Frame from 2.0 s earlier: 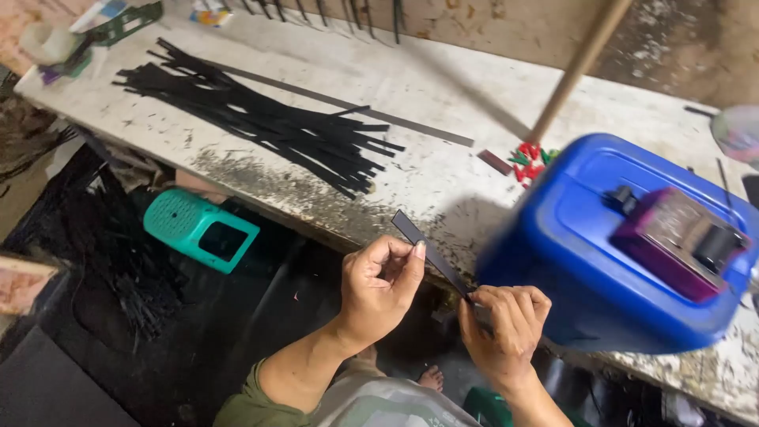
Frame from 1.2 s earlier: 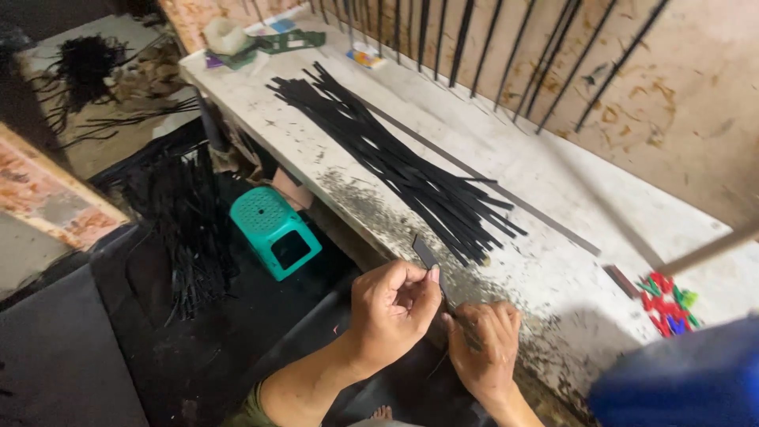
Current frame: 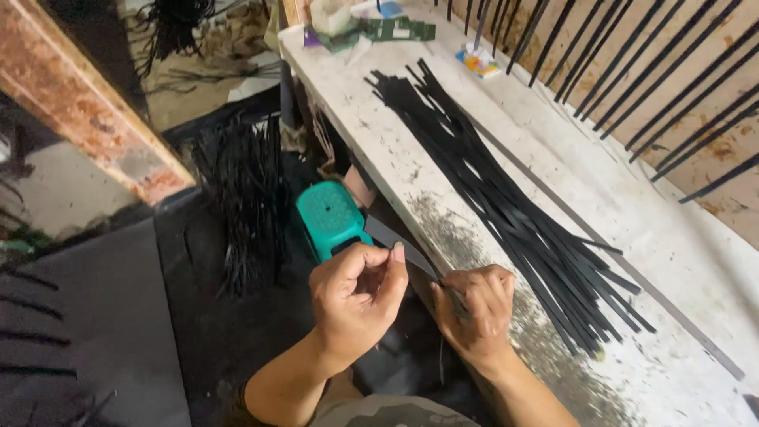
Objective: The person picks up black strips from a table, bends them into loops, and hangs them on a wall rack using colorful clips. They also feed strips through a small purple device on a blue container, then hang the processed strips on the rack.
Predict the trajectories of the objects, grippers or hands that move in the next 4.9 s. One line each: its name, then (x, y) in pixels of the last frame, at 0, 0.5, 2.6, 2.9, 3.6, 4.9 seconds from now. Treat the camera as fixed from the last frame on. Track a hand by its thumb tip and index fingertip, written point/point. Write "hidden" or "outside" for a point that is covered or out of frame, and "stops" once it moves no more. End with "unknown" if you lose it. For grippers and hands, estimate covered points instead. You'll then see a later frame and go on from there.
black strip: (420, 263) (322, 144) outside outside outside outside
left hand: (400, 253)/(385, 279) (275, 127)/(270, 152) outside outside outside outside
right hand: (435, 281)/(445, 286) (352, 166)/(357, 170) outside unknown

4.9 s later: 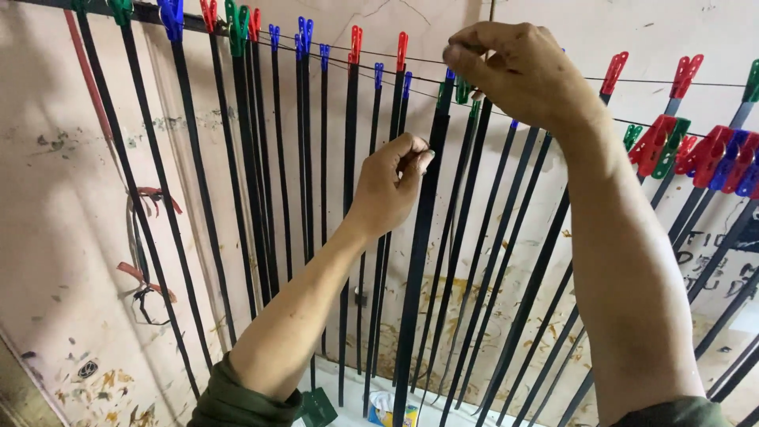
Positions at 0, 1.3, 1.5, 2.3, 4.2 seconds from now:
black strip: (419, 261) (413, 269) (413, 269) (407, 271) (329, 247)
green clip: (446, 94) (443, 87) (442, 89) (432, 85) hidden
left hand: (425, 161)/(427, 169) (425, 145)/(423, 153) (424, 143)/(421, 154) (408, 174)/(400, 146) (315, 274)/(313, 253)
right hand: (452, 51)/(452, 57) (433, 45)/(439, 58) (431, 48)/(435, 56) (422, 48)/(431, 55) unknown

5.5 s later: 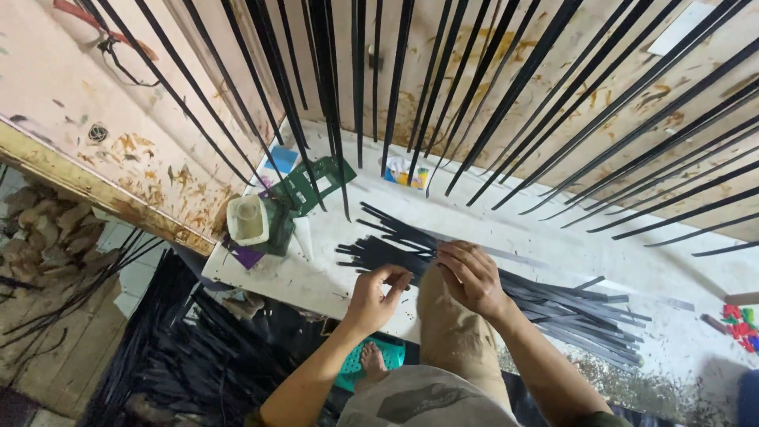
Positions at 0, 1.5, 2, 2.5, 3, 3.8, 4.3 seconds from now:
black strip: hidden (499, 310) (513, 316) (569, 352) (677, 394) outside outside
left hand: (410, 278)/(410, 278) (487, 336)/(484, 329) (509, 347)/(506, 339) (557, 348)/(555, 346) (675, 398)/(677, 389) outside outside
right hand: (440, 263)/(436, 256) (487, 305)/(489, 294) (504, 315)/(507, 312) (580, 357)/(584, 358) (686, 398)/(687, 400) outside outside

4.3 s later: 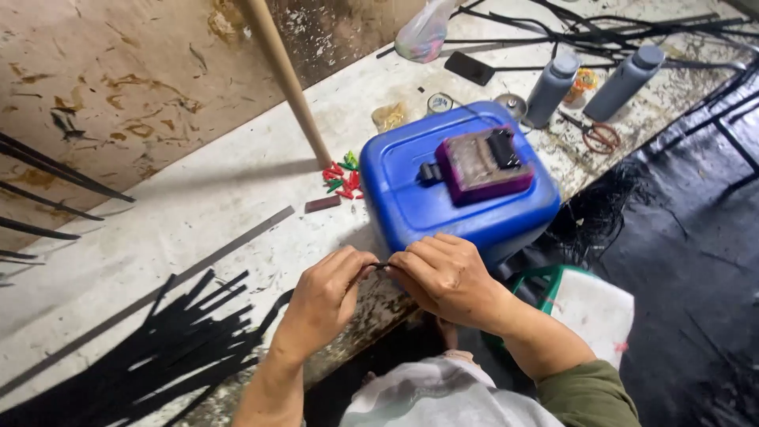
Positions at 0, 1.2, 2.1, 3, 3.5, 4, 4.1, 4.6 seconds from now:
black strip: (377, 264) (293, 314) (305, 295) (484, 139) (504, 139) (491, 148) (490, 150) (422, 234)
left hand: (357, 274)/(375, 264) (428, 191)/(422, 168) (443, 190)/(427, 144) (485, 148)/(491, 129) (488, 144)/(493, 152) (472, 152)/(473, 179) (472, 152)/(471, 179) (494, 157)/(486, 173)
right hand: (388, 265)/(398, 263) (466, 218)/(435, 135) (460, 212)/(440, 122) (519, 124)/(506, 127) (526, 128)/(509, 126) (519, 125)/(498, 128) (517, 124)/(496, 129) (513, 119)/(498, 138)

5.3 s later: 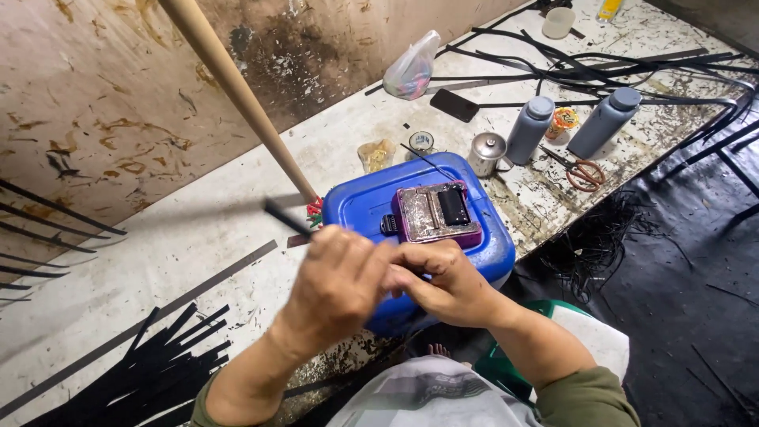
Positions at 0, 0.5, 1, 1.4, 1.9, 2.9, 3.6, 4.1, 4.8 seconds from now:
black strip: (385, 270) (400, 272) (403, 282) (410, 287) (399, 290) (405, 254) (431, 213) stops
left hand: (406, 273)/(394, 247) (384, 269)/(381, 270) (384, 281)/(377, 287) (390, 290)/(393, 286) (371, 296)/(369, 293) (384, 260)/(394, 251) (413, 218)/(425, 212) (408, 210)/(415, 207) (406, 216)/(419, 212)
right hand: (392, 276)/(392, 283) (425, 268)/(416, 275) (428, 281)/(425, 286) (429, 285)/(428, 289) (438, 286)/(437, 288) (452, 249)/(448, 251) (455, 207)/(451, 209) stops

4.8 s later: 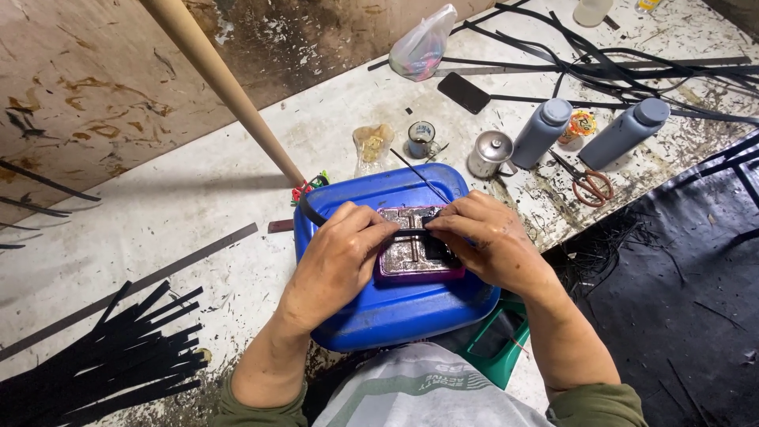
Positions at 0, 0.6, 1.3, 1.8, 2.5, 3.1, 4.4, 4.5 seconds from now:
black strip: (407, 232) (345, 219) (351, 213) (346, 212) (339, 210) (344, 214) (353, 213) (353, 213)
left hand: (384, 238)/(399, 234) (402, 241)/(424, 234) (413, 238)/(430, 232) (406, 241)/(412, 245) (399, 242)/(400, 249) (407, 245)/(408, 252) (418, 245)/(420, 252) (416, 246)/(419, 253)
right hand: (434, 231)/(430, 233) (461, 235)/(456, 233) (448, 232)/(445, 231) (468, 231)/(466, 232) (460, 231)/(460, 231) (445, 235)/(445, 235) (440, 236)/(445, 238) (448, 236)/(451, 237)

